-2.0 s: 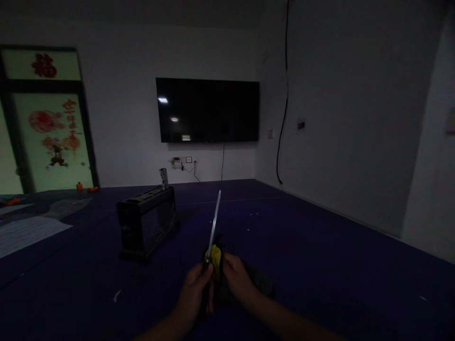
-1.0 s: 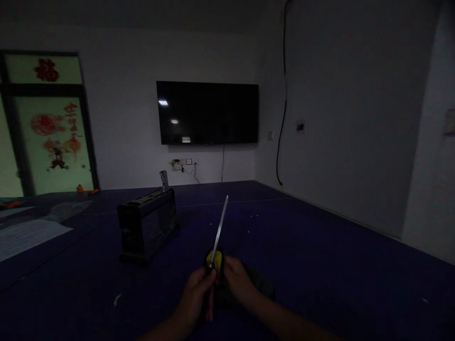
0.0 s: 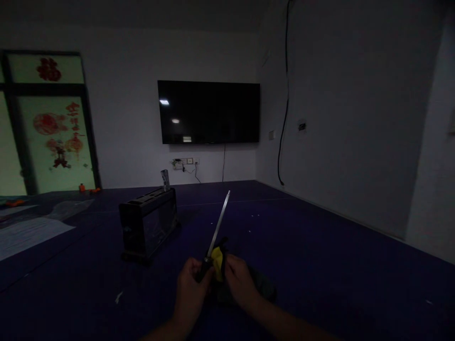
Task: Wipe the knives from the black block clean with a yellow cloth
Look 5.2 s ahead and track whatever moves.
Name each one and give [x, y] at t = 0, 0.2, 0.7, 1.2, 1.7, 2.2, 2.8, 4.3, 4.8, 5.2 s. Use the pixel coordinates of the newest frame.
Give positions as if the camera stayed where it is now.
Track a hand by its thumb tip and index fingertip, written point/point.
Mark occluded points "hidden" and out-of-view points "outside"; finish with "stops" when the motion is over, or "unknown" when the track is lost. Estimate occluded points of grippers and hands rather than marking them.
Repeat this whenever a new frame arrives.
black-handled steel sharpening rod: [213, 242] [214, 242] [216, 244] [221, 245] [215, 244] [222, 244] [213, 244] [217, 245] [214, 240] [174, 212]
left hand: [213, 266]/[203, 272] [213, 267]/[204, 272] [212, 270]/[205, 272] [214, 274]/[207, 274] [211, 271]/[204, 273] [217, 273]/[207, 276] [214, 266]/[205, 274] [214, 265]/[216, 279] [213, 266]/[213, 276] [177, 237]/[172, 239]
right hand: [220, 258]/[219, 275] [220, 259]/[219, 276] [219, 259]/[219, 277] [220, 260]/[221, 277] [220, 262]/[224, 278] [221, 259]/[221, 276] [221, 262]/[222, 277] [220, 258]/[212, 270] [220, 259]/[215, 274] [217, 274]/[219, 287]

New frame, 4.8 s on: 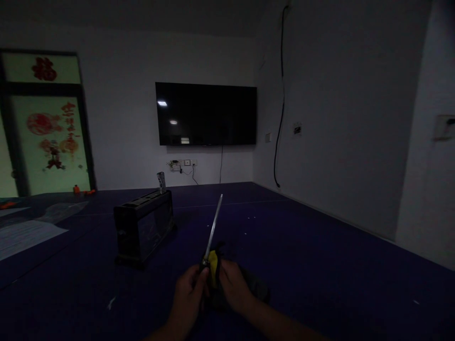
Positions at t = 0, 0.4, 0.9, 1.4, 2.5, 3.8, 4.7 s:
black-handled steel sharpening rod: [210, 243] [172, 214] [88, 175] [71, 185] [143, 162] [154, 184] [154, 184]
black knife block: [144, 227] [144, 227] [144, 227] [144, 227] [144, 227] [144, 227] [154, 218]
left hand: [208, 270]/[208, 279] [173, 241]/[167, 242] [58, 185]/[50, 184] [51, 198]/[67, 193] [142, 153]/[140, 156] [154, 208]/[157, 197] [147, 201]/[119, 200]
right hand: [215, 262]/[210, 278] [213, 277]/[214, 291] [212, 276]/[215, 289] [212, 276]/[213, 290] [211, 280]/[213, 291] [211, 280]/[212, 292] [219, 263]/[219, 271]

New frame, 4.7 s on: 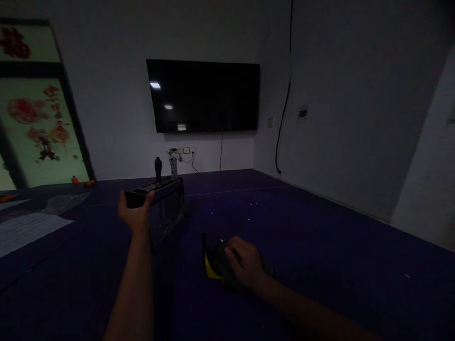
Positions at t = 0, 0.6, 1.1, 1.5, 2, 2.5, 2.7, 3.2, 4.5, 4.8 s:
black-handled steel sharpening rod: [159, 174] [204, 155] [235, 151] [293, 158] [302, 171] [296, 173] [300, 172] stops
yellow and dark grey cloth: [225, 266] [236, 266] [236, 266] [236, 266] [236, 266] [236, 266] [236, 266] [236, 266] [398, 229] [312, 239]
black knife block: [159, 208] [208, 200] [243, 188] [291, 193] [297, 205] [294, 207] [299, 207] stops
cleaver with silver patterned handle: [173, 170] [228, 173] [255, 164] [303, 163] [309, 175] [301, 176] stops
left hand: [151, 192]/[121, 192] [182, 179]/[171, 167] [200, 181]/[185, 164] [178, 173]/[182, 183] [189, 180]/[184, 186] [188, 186]/[184, 184] [187, 184]/[182, 184] [177, 176]/[176, 179] [178, 179]/[180, 177] [177, 177]/[181, 178]
right hand: [227, 249]/[227, 256] [242, 182]/[240, 172] [264, 181]/[271, 165] [298, 187]/[326, 182] [301, 197]/[331, 195] [293, 199]/[331, 196] [291, 199]/[333, 197] [222, 188]/[229, 203] [387, 187]/[386, 179] [351, 201]/[346, 199]

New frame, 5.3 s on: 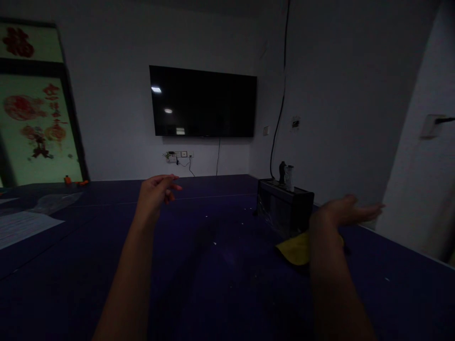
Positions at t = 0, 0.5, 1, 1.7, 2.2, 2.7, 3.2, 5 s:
left hand: [177, 177]/[178, 180] [175, 173]/[175, 188] [237, 210]/[233, 232] [256, 238]/[254, 258] [246, 234]/[246, 242] [213, 205]/[211, 208] [151, 178]/[151, 182] [147, 175]/[150, 177]
right hand: [344, 201]/[378, 203] [434, 192]/[423, 175] [230, 179]/[199, 189] [232, 175]/[198, 199] [246, 174]/[226, 177] [252, 175]/[239, 172] [290, 176]/[287, 173] [284, 191]/[311, 198]

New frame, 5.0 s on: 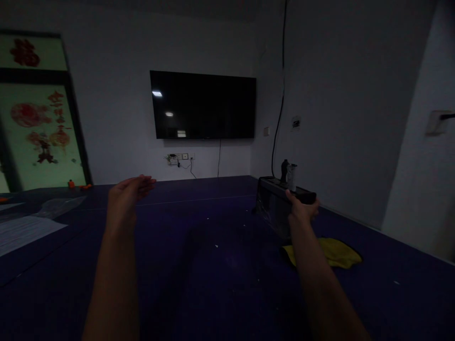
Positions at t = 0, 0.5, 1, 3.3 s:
black-handled steel sharpening rod: [284, 176] [258, 159] [212, 174] [148, 184]
yellow and dark grey cloth: [326, 253] [326, 253] [326, 253] [293, 234]
black knife block: [282, 206] [260, 190] [209, 210] [148, 218]
cleaver with silver patterned handle: [291, 180] [273, 168] [235, 179] [162, 177]
left hand: [147, 178]/[150, 180] [166, 177]/[168, 180] [188, 191]/[183, 179] [145, 203]/[113, 202]
right hand: [285, 192]/[313, 198] [269, 179]/[285, 173] [236, 191]/[235, 188] [284, 202]/[278, 189]

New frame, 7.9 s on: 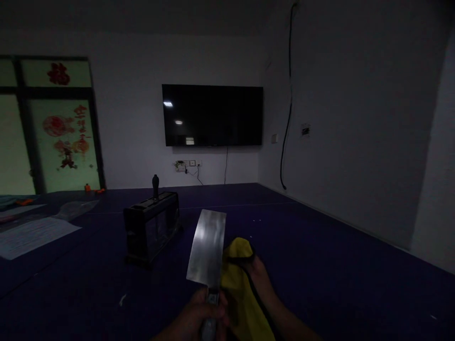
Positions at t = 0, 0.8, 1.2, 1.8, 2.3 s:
left hand: [223, 309]/[224, 301] [220, 314]/[220, 314] [220, 320]/[220, 314] [222, 317]/[222, 314] [218, 319]/[219, 308]

